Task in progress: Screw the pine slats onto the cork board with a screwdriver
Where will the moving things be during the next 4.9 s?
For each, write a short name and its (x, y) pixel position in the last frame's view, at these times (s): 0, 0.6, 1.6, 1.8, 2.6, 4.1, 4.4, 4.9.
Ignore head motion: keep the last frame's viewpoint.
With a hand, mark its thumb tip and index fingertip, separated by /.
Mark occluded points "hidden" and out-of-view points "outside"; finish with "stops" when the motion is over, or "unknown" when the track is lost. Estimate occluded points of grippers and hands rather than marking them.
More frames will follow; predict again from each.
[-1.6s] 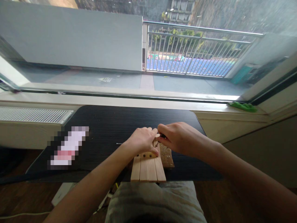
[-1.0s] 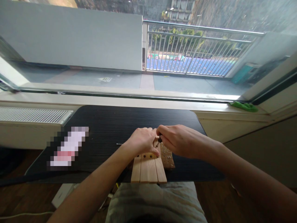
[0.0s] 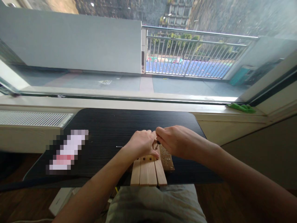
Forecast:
right hand: (160, 140)/(161, 141) (157, 138)/(160, 139) (158, 142)/(157, 143) (158, 142)/(157, 142) (156, 139)/(157, 141) (158, 141)/(160, 144) (158, 140)/(162, 145) (158, 140)/(156, 138)

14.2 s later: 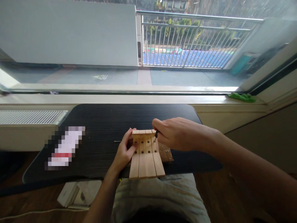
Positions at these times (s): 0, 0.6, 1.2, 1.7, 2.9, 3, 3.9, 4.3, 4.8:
small black-handled screwdriver: (156, 134) (156, 135) (157, 136) (157, 136) (156, 136) (156, 136) (156, 136) (159, 130) (161, 119)
pine slats and cork board assembly: (147, 154) (147, 154) (147, 154) (147, 154) (147, 155) (147, 155) (147, 154) (147, 152) (153, 135)
left hand: (137, 143)/(134, 129) (134, 145)/(134, 130) (134, 143)/(134, 130) (135, 140)/(135, 131) (136, 140)/(136, 132) (136, 140)/(136, 132) (136, 139)/(136, 132) (137, 137)/(137, 130) (142, 123)/(144, 118)
right hand: (158, 134)/(157, 133) (158, 135)/(158, 135) (157, 133)/(161, 132) (156, 132)/(162, 132) (156, 133)/(158, 135) (156, 134)/(159, 136) (155, 132)/(160, 134) (154, 131)/(150, 130) (163, 115)/(152, 104)

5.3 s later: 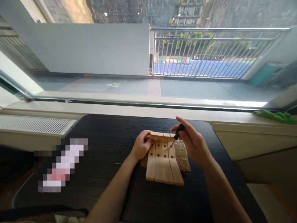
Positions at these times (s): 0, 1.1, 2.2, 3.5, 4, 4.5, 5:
left hand: (152, 140)/(154, 136) (153, 140)/(154, 137) (153, 140)/(154, 136) (153, 139)/(154, 136) (151, 140)/(154, 136) (151, 143)/(154, 137) (159, 143)/(156, 138)
right hand: (179, 132)/(174, 118) (180, 139)/(173, 127) (179, 137)/(178, 126) stops

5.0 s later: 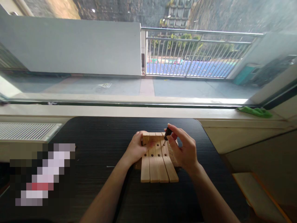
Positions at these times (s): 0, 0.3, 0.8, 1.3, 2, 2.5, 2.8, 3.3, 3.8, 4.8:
left hand: (152, 143)/(149, 137) (152, 142)/(150, 134) (151, 142)/(148, 128) (148, 141)/(149, 131) (145, 145)/(149, 135) (146, 144)/(149, 136) stops

